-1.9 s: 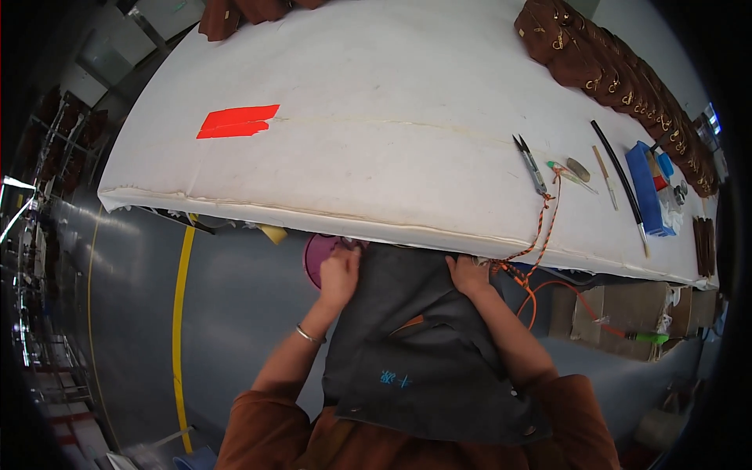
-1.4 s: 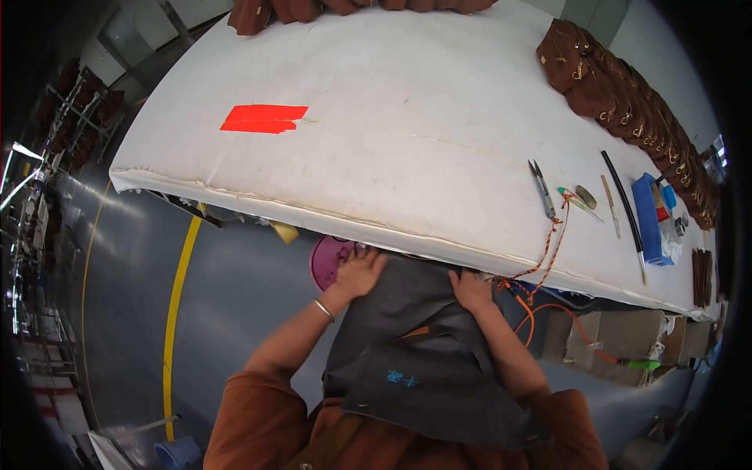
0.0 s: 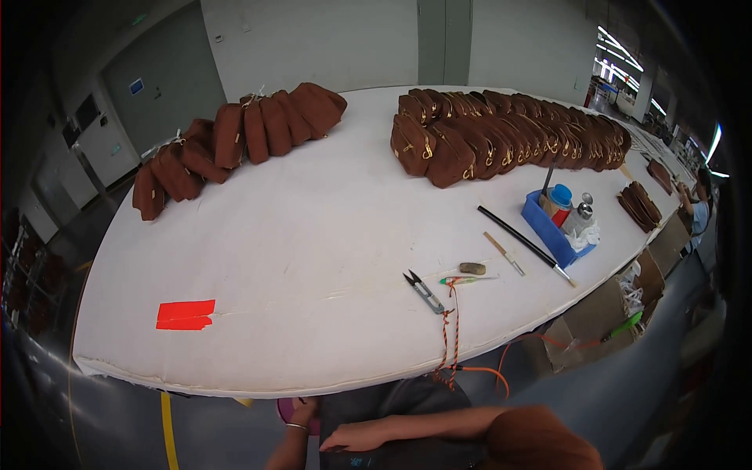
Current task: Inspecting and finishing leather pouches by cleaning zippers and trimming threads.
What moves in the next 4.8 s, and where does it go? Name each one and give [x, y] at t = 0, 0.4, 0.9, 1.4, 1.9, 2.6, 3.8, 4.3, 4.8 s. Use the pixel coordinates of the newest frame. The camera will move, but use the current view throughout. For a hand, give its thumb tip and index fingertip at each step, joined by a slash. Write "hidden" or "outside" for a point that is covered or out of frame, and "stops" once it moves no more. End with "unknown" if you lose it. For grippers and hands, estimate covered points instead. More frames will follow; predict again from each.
brown leather zip pouch: [410, 145] [410, 145] [409, 151] [380, 187] [445, 237] [469, 228] [352, 273] [357, 293] [362, 299]
left hand: [321, 389]/[316, 386] [375, 404]/[357, 385] [344, 407]/[340, 396] [310, 427]/[300, 419] [433, 416]/[436, 393] [330, 394]/[325, 398] [336, 422]/[338, 418] [319, 374]/[309, 352] [339, 282]/[326, 278]
right hand: [333, 453]/[319, 448] [421, 289]/[415, 280] [408, 136]/[422, 126] [390, 164]/[387, 145] [478, 225]/[478, 210] [497, 216]/[500, 200] [388, 263]/[386, 234] [378, 281]/[366, 235] [370, 293]/[365, 253]

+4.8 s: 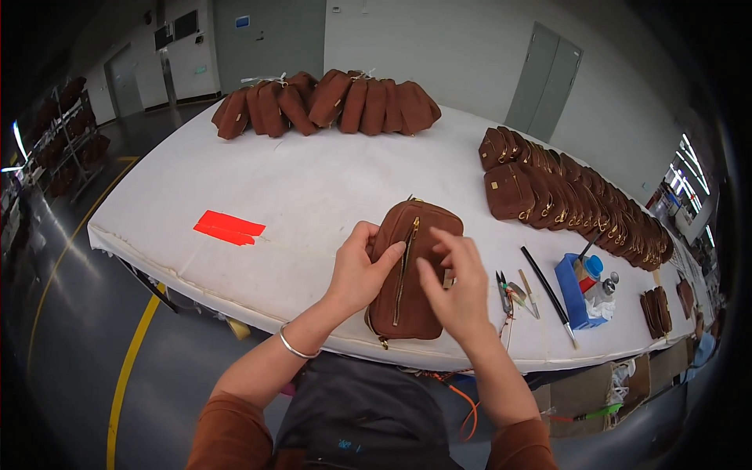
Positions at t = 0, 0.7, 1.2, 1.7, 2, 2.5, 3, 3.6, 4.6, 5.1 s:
brown leather zip pouch: [412, 270] [393, 301] [395, 302] [404, 310] [397, 307] [414, 300] [416, 304] stops
left hand: [401, 247]/[390, 241] [380, 293]/[361, 275] [369, 285]/[360, 265] [383, 294]/[371, 295] [381, 293]/[370, 293] [380, 298]/[375, 296] [380, 305]/[382, 296] [376, 304]/[369, 293] [367, 316]/[360, 296] [357, 329]/[351, 319]
right hand: [425, 264]/[437, 229] [410, 281]/[409, 256] [403, 286]/[400, 273] [407, 274]/[408, 265] [407, 297]/[405, 290] [394, 305]/[392, 303] [398, 304]/[393, 308] [393, 311]/[394, 315] [388, 299]/[381, 304] [393, 306]/[391, 308]

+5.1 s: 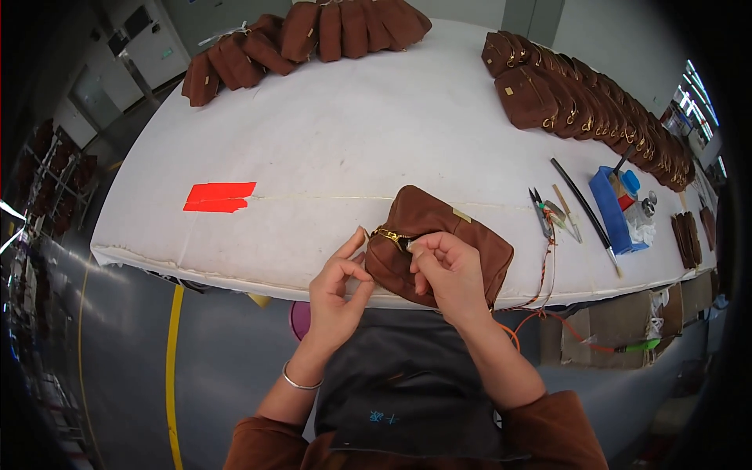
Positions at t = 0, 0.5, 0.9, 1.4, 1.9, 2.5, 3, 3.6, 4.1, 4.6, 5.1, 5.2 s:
brown leather zip pouch: [439, 247] [454, 254] [461, 238] [462, 235] [468, 232] [459, 220] [397, 196] [402, 198] [405, 200] stops
left hand: [376, 283]/[365, 272] [398, 266]/[400, 241] [400, 267]/[402, 226] [404, 271]/[404, 226] [412, 289]/[410, 220] [410, 268]/[399, 213] [376, 248]/[373, 253] [361, 245]/[350, 220] [356, 197]/[369, 190] [413, 223]/[409, 208] [436, 241]/[430, 218] [432, 239]/[428, 217]
right hand: [414, 249]/[411, 251] [396, 330]/[397, 319] [430, 266]/[435, 253] [425, 257]/[424, 244] [432, 263]/[429, 240] [450, 235]/[450, 226] [487, 259]/[490, 246] [573, 272]/[574, 269] [568, 289]/[568, 283] [470, 256]/[470, 250] [476, 249]/[477, 241] [498, 235]/[499, 229]

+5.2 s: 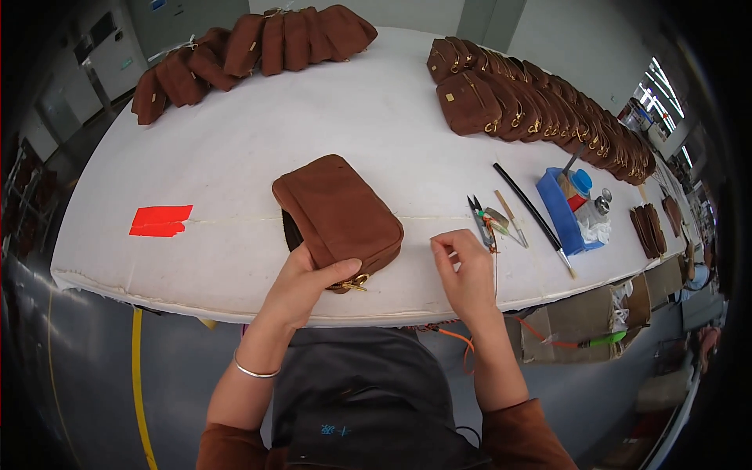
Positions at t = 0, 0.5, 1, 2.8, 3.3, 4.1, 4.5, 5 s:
metal thread snips: [481, 221] [473, 208] [427, 231] [427, 245] [400, 256] [398, 245] [391, 254] [395, 260]
left hand: [359, 259]/[358, 235] [366, 253]/[366, 233] [365, 245]/[367, 223] [359, 248]/[365, 229] [358, 253]/[359, 229] stops
right hand: [435, 249]/[437, 242] [485, 226]/[478, 207] [430, 234]/[422, 201] [397, 239]/[418, 210] [368, 259]/[380, 231] [372, 242]/[375, 225] [371, 247]/[374, 231] [373, 258]/[373, 233]

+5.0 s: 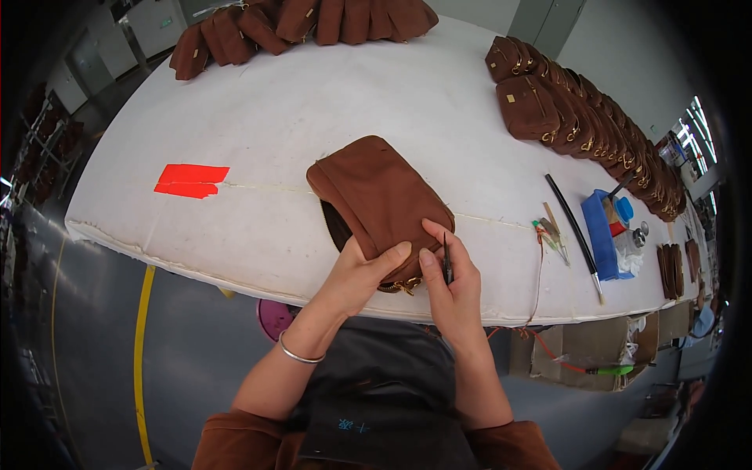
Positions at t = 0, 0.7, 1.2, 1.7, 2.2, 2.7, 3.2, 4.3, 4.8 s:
brown leather zip pouch: [380, 208] [388, 210] [387, 212] [384, 209] [379, 221] [356, 242] [356, 241] [363, 234] [397, 249]
metal thread snips: [447, 257] [489, 238] [494, 245] stops
green-handled heating tool with orange cord: [613, 371] [613, 371] [613, 371] [622, 365] [661, 342] [475, 378] [453, 377] [646, 357] [628, 356]
left hand: [408, 243]/[412, 218] [412, 253]/[399, 213] [393, 261]/[375, 204] [400, 265]/[400, 212] [383, 286]/[393, 238] [359, 315]/[376, 261] [357, 318]/[377, 262] [330, 199]/[350, 199] [370, 222]/[384, 217]
right hand: [426, 252]/[428, 225] [478, 240]/[492, 222] [612, 332]/[621, 327] [622, 358]/[624, 371] [651, 342]/[656, 332] [480, 379]/[491, 352] [470, 374]/[483, 345] [642, 348]/[643, 355] [623, 348]/[630, 356]

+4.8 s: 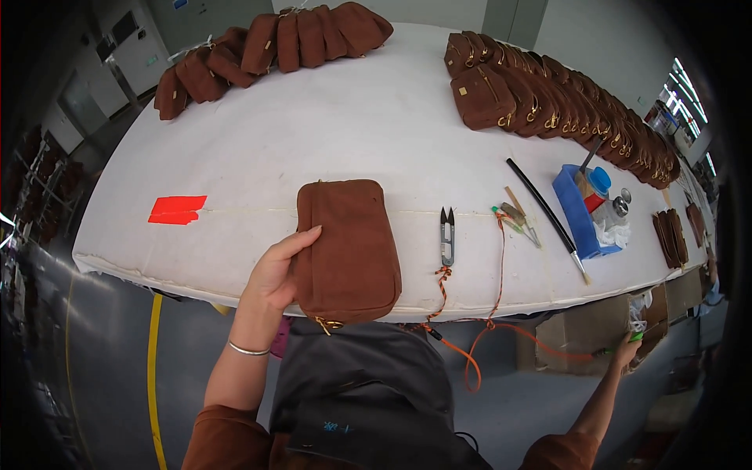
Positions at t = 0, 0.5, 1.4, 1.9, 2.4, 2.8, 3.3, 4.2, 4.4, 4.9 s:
brown leather zip pouch: [347, 250] [323, 249] [316, 222] [322, 226] [320, 232] [315, 231] [308, 229] [258, 209] [264, 219] [277, 232]
green-handled heating tool with orange cord: [635, 337] [628, 355] stops
left hand: [314, 228]/[333, 222] [298, 253]/[316, 227] [340, 254]/[345, 238] [342, 261]/[356, 232] [340, 264]/[347, 245] [340, 274]/[340, 238] [318, 226]/[333, 206] [182, 172]/[225, 155] [187, 183]/[230, 164] [201, 199]/[244, 179]
right hand: [632, 329]/[641, 337] [632, 312]/[640, 307] [362, 277]/[366, 242] [375, 279]/[373, 280] [416, 236]/[413, 222] [390, 227]/[396, 225] [405, 231]/[398, 235] [264, 345]/[268, 337] [292, 296]/[293, 288] [331, 225]/[337, 220]

